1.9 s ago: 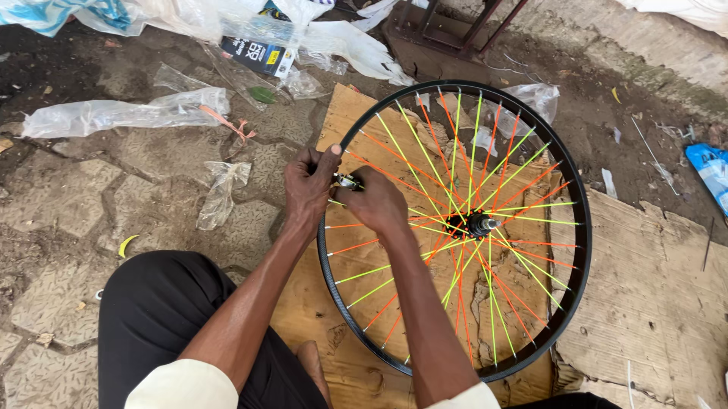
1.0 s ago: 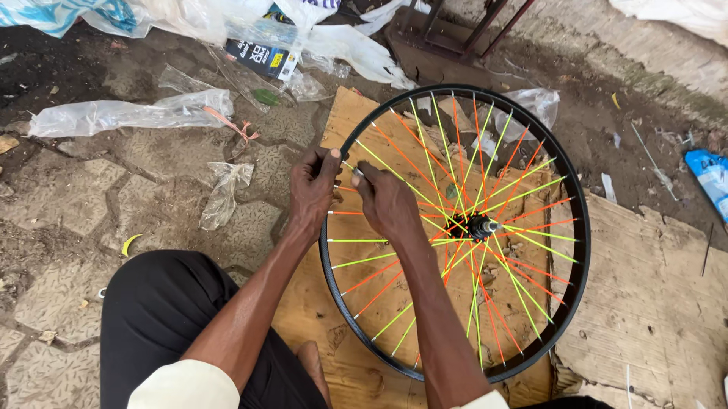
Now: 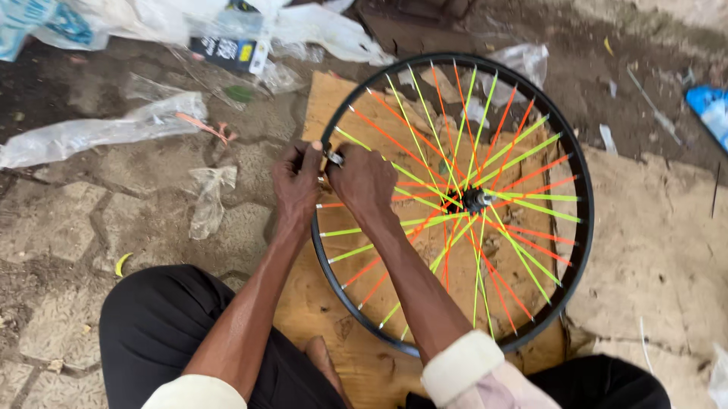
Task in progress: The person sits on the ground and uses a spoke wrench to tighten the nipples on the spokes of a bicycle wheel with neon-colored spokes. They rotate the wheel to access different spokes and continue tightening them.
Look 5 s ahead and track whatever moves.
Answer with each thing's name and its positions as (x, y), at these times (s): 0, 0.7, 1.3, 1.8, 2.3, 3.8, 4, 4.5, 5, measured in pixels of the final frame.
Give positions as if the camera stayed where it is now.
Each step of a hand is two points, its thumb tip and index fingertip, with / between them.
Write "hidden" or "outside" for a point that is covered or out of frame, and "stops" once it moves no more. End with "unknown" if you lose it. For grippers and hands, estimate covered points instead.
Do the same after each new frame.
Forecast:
round metal spoke wrench: (333, 158) (338, 151) (354, 173) (333, 174) (331, 178) (343, 151) stops
left hand: (315, 142)/(323, 152) (318, 144)/(323, 153) (318, 137)/(317, 168) (319, 140)/(310, 175) (315, 139)/(313, 168) (317, 140)/(324, 153) stops
right hand: (333, 160)/(339, 157) (329, 157)/(348, 157) (349, 184)/(354, 158) (332, 191)/(336, 166) (324, 194)/(340, 179) (333, 162)/(344, 149) (326, 164)/(345, 157) (337, 159)/(348, 144) (335, 155)/(350, 148)

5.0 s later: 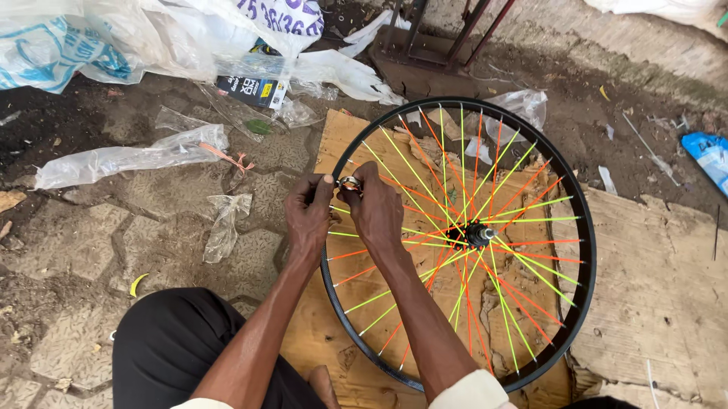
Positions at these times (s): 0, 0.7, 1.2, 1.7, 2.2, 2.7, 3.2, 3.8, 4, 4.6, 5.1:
round metal spoke wrench: (350, 184) (339, 205) (343, 206) (348, 209) (341, 203) (365, 182) (344, 193) (340, 193) (342, 191) (373, 204) (401, 216)
left hand: (328, 178)/(333, 184) (331, 175)/(328, 200) (328, 172)/(325, 199) (328, 173)/(324, 201) (327, 174)/(323, 203) (328, 170)/(334, 184) (327, 174)/(328, 194) (330, 173)/(332, 195) (330, 173)/(332, 193) (329, 171)/(333, 187) (332, 168)/(332, 185)
right hand: (345, 187)/(360, 180) (344, 216)/(340, 200) (338, 221)/(351, 201) (344, 218)/(353, 210) (336, 215)/(348, 211) (359, 192)/(371, 167) (340, 209)/(346, 185) (342, 195)/(354, 198) (337, 201)/(350, 201) (356, 202)/(353, 193) (464, 203)/(459, 205)

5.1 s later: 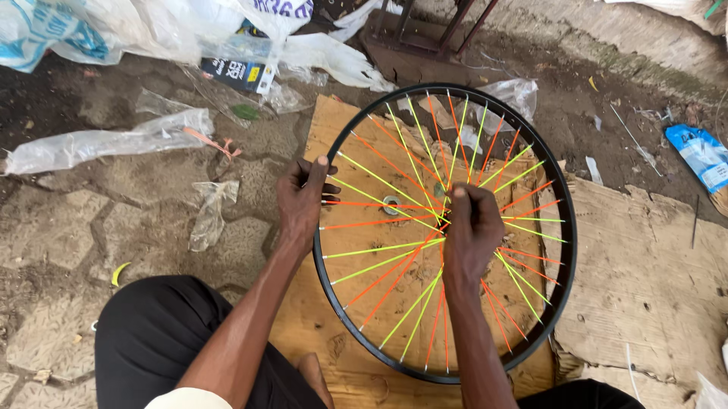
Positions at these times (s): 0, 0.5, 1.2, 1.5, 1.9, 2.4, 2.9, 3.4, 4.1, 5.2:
bicycle wheel with neon spokes: (449, 228) (455, 228) (461, 228) (464, 230) (463, 229) (458, 227) (454, 230) stops
round metal spoke wrench: (391, 206) (391, 206) (384, 228) (308, 161) (368, 186) (385, 184) (382, 185) (347, 194) (340, 190) (340, 189)
left hand: (323, 159)/(323, 177) (313, 170)/(333, 168) (380, 248)/(368, 228) (309, 167)/(312, 170) (371, 186)/(370, 181) (329, 164)/(326, 174) (329, 168)/(335, 162) (319, 171)/(319, 192) (323, 170)/(323, 192) (324, 168)/(325, 188)
right hand: (455, 195)/(450, 198) (362, 248)/(375, 240) (371, 247)/(377, 250) (377, 237)/(384, 243) (375, 176)/(376, 167) (373, 201)/(387, 171) (371, 208)/(378, 171) (365, 209)/(342, 174) (340, 201)/(345, 176) (337, 195)/(346, 182)

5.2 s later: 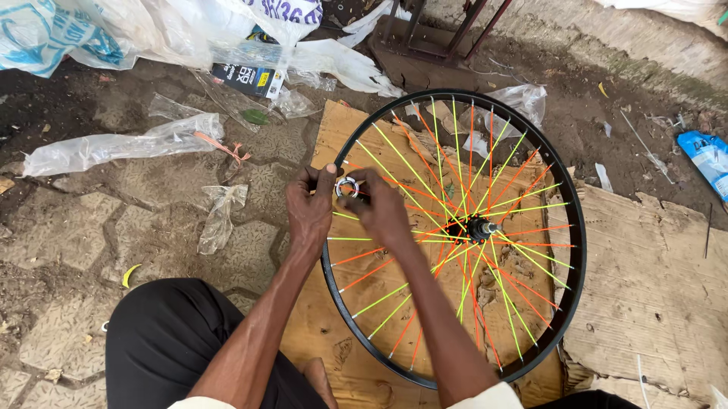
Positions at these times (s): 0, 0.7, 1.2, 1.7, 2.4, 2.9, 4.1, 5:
round metal spoke wrench: (347, 189) (364, 193) (337, 208) (342, 194) (343, 180) (347, 179) (359, 174) (344, 185)
left hand: (331, 168)/(333, 187) (329, 165)/(331, 184) (330, 162)/(331, 181) (330, 165)/(336, 167) (326, 167)/(333, 179) (326, 168)/(334, 178) (329, 170)/(333, 168) (327, 167)/(333, 185)
right hand: (344, 195)/(353, 182) (354, 204)/(366, 186) (339, 217)/(339, 209) (340, 203)/(350, 197) (339, 191)/(353, 179) (339, 191)/(351, 179) (349, 177)/(362, 168) (339, 196)/(345, 181)

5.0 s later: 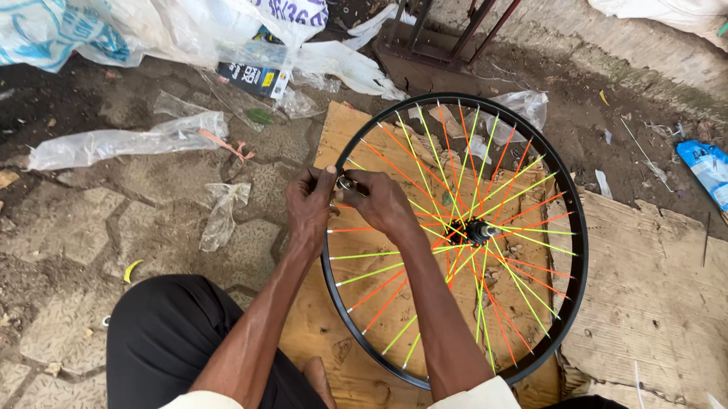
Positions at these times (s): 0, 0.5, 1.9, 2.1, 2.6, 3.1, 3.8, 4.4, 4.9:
round metal spoke wrench: (346, 183) (344, 183) (346, 202) (337, 203) (338, 203) (333, 199) (349, 189) (345, 187) (345, 184)
right hand: (341, 194)/(347, 179) (341, 187)/(347, 180) (335, 216)/(350, 199) (340, 210)/(343, 200) (339, 206)/(349, 199) (343, 214)/(339, 206) (350, 197)/(350, 180) (342, 192)/(354, 187) (338, 199)/(351, 186)

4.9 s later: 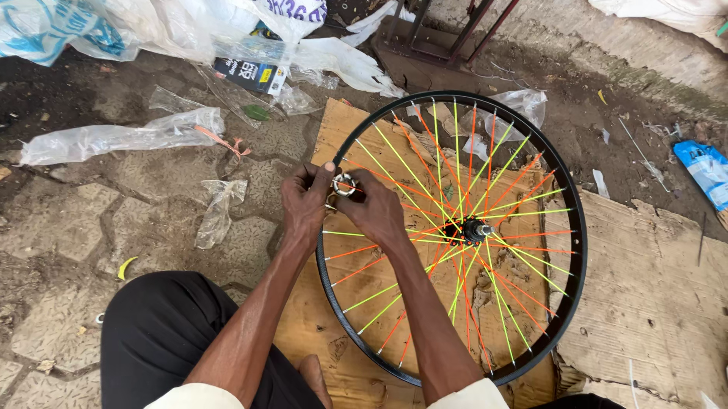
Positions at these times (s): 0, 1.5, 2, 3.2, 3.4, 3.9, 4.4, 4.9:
round metal spoke wrench: (344, 184) (339, 202) (338, 204) (350, 166) (351, 172) (345, 184) stops
left hand: (331, 166)/(334, 181) (330, 165)/(333, 173) (332, 164)/(334, 174) (328, 167)/(333, 165) (324, 165)/(329, 172) (326, 164)/(327, 183) stops
right hand: (336, 198)/(349, 185) (334, 208)/(353, 198) (334, 214)/(346, 207) (344, 177)/(354, 168) (343, 183)/(352, 165) (338, 197)/(347, 171) (340, 190)/(347, 187) (336, 194)/(354, 181)

